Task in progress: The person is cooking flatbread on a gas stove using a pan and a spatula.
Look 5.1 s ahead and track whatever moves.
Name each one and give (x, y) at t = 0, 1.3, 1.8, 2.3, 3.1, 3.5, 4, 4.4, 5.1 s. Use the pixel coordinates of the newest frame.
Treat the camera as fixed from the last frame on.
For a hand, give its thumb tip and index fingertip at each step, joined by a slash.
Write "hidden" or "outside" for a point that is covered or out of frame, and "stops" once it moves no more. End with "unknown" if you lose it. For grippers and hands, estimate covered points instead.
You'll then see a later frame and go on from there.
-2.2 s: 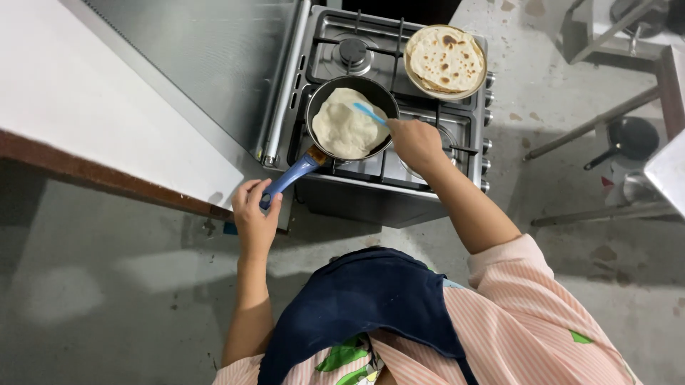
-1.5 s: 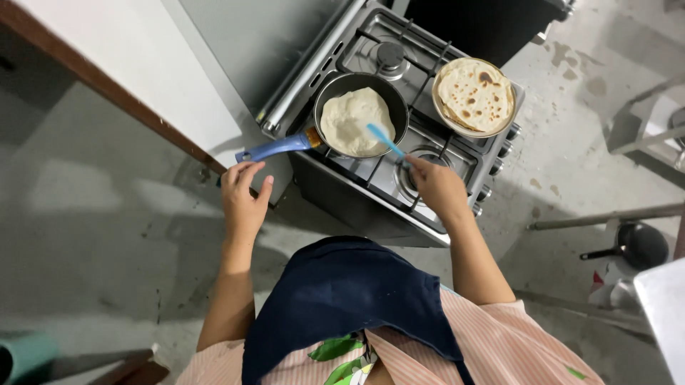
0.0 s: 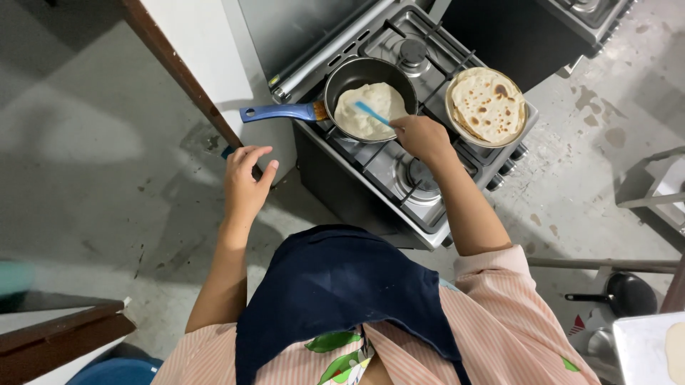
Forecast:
blue silicone spatula: (379, 118) (368, 96) (313, 134) (328, 138) (388, 144) (372, 138) (411, 135) (414, 131) (441, 115)
pale half-cooked flatbread: (369, 111) (334, 102) (334, 102) (334, 102) (334, 102) (334, 102) (334, 102) (375, 119) (418, 115)
left hand: (275, 163)/(270, 149) (283, 172)/(280, 162) (318, 180)/(323, 179) (326, 177)/(330, 175) (389, 175)/(391, 174) (377, 169)/(379, 169) (407, 183)/(407, 178) (398, 181)/(399, 169) (351, 137)/(349, 128)
right hand: (398, 132)/(393, 127) (386, 131)/(385, 107) (327, 191)/(346, 157) (475, 207)/(472, 210) (427, 161)/(425, 164) (457, 171)/(450, 175) (416, 201)/(422, 173) (440, 159)/(437, 142) (467, 127)/(458, 119)

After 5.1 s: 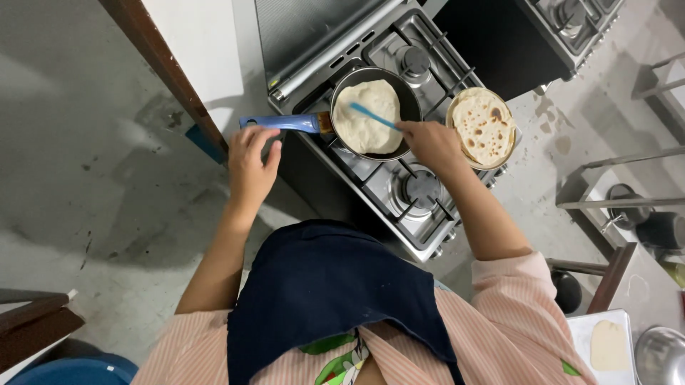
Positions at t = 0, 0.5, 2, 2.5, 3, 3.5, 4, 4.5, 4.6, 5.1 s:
blue silicone spatula: (381, 121) (406, 126) (409, 114) (404, 130) (411, 125) (438, 118) (444, 136) (448, 126) (450, 134) (418, 139)
pale half-cooked flatbread: (367, 117) (377, 126) (375, 125) (375, 127) (381, 122) (385, 121) (376, 114) (381, 116) (383, 119) (377, 121)
left hand: (278, 143)/(276, 132) (285, 144)/(283, 134) (275, 148)/(274, 139) (278, 148)/(277, 139) (274, 148)/(273, 140) (276, 150)/(275, 142) (274, 155)/(273, 147) stops
right hand: (406, 136)/(398, 126) (423, 138)/(419, 133) (434, 132)/(426, 122) (425, 148)/(414, 137) (429, 143)/(420, 136) (455, 132)/(452, 126) (470, 144)/(469, 139) (473, 136)/(471, 130) (474, 142)/(471, 135) (431, 146)/(441, 157)

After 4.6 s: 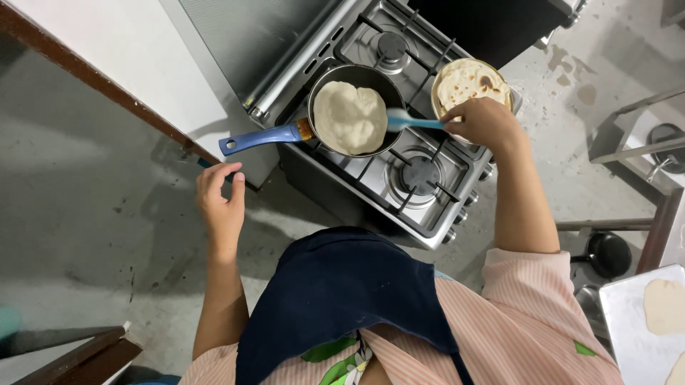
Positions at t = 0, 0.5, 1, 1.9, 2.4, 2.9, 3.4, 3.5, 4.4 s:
blue silicone spatula: (422, 123) (393, 131) (408, 126) (365, 123) (370, 126) (358, 129) (363, 130) (371, 118) (355, 127)
pale half-cooked flatbread: (350, 118) (348, 119) (369, 93) (349, 129) (350, 130) (345, 125) (352, 128) (350, 124) (348, 115)
right hand: (447, 128)/(444, 121) (406, 137)/(419, 147) (422, 143)/(435, 142) (387, 138)/(382, 129) (388, 139)/(383, 132) (377, 146)/(372, 137) (390, 144)/(383, 134) (392, 134)/(389, 125) (372, 141)/(369, 134)

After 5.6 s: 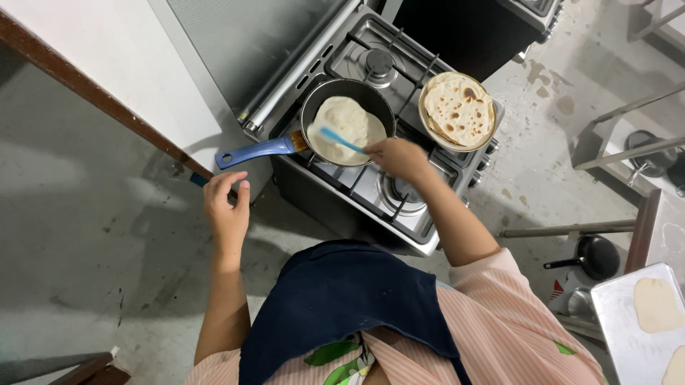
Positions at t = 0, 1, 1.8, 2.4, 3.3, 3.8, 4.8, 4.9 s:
blue silicone spatula: (349, 144) (358, 129) (349, 137) (364, 144) (412, 114) (385, 146) (378, 141) (379, 138)
pale half-cooked flatbread: (346, 130) (346, 133) (345, 134) (352, 138) (350, 134) (334, 124) stops
right hand: (372, 157)/(366, 151) (378, 143)/(373, 135) (371, 149)/(366, 143) (392, 154)/(382, 144) (439, 119)/(433, 120) (419, 154)/(411, 148) (401, 156)/(406, 148) (407, 160)/(410, 154)

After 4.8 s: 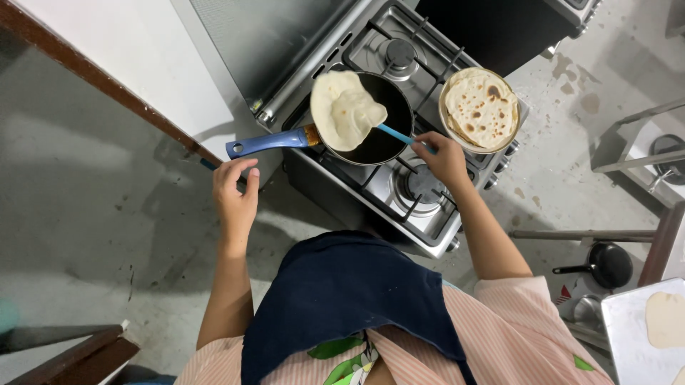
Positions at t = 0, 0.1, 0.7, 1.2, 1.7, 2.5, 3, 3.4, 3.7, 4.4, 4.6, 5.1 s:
blue silicone spatula: (390, 130) (390, 128) (396, 139) (403, 129) (399, 134) (380, 141) (374, 135) (377, 120) (373, 135) (371, 136) (381, 121) (366, 135)
pale half-cooked flatbread: (345, 110) (344, 105) (346, 120) (353, 118) (354, 114) (358, 126) (361, 125) (363, 126) (365, 129) (364, 126) stops
left hand: (256, 170)/(254, 163) (254, 170)/(253, 163) (263, 169)/(262, 162) (256, 173)/(255, 165) (254, 174)/(252, 167) (256, 174)/(255, 166) (253, 173)/(252, 165) (251, 170)/(250, 163) (252, 169)/(244, 151) (267, 153)/(253, 131) (270, 151)/(258, 133) (274, 149)/(263, 132)
right hand: (413, 148)/(418, 139) (418, 152)/(421, 146) (420, 154)/(424, 146) (430, 140)/(436, 137) (420, 154)/(423, 150) (407, 157)/(401, 149) (397, 145)/(393, 142) (398, 136)/(394, 129) (397, 149)/(390, 144) (394, 154)/(388, 146) (398, 139)/(394, 132) (389, 151)/(385, 145)

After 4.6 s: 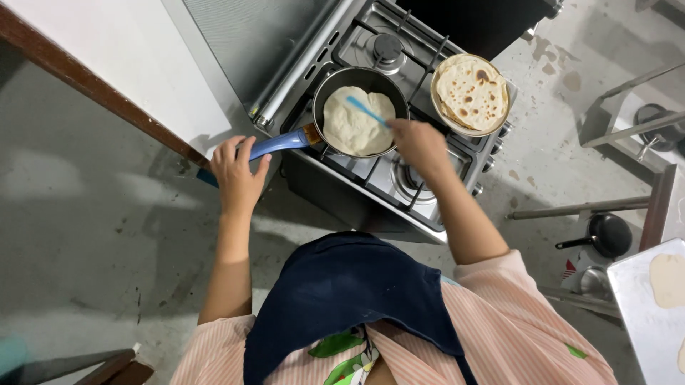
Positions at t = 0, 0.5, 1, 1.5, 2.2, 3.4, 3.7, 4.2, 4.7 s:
blue silicone spatula: (375, 115) (361, 131) (374, 126) (360, 113) (359, 138) (359, 149) (354, 150) (400, 129) (384, 156)
pale half-cooked flatbread: (358, 121) (355, 120) (352, 128) (336, 113) (342, 117) (344, 127) (343, 124) (345, 130) (348, 133)
black frying pan with blue handle: (361, 112) (361, 112) (361, 112) (361, 112) (361, 112) (344, 124) stops
left hand: (268, 156)/(253, 139) (271, 153)/(259, 138) (263, 156)/(250, 140) (256, 144)/(242, 131) (262, 145)/(252, 132) (260, 167)/(258, 153) (261, 168)/(259, 153) (263, 171)/(260, 155) (264, 174)/(261, 159)
right hand: (393, 132)/(389, 125) (385, 144)/(381, 139) (393, 138)/(388, 132) (384, 122)/(379, 121) (379, 150)/(373, 149) (373, 167)/(371, 163) (372, 167)/(369, 162) (416, 148)/(418, 149) (392, 167)/(399, 162)

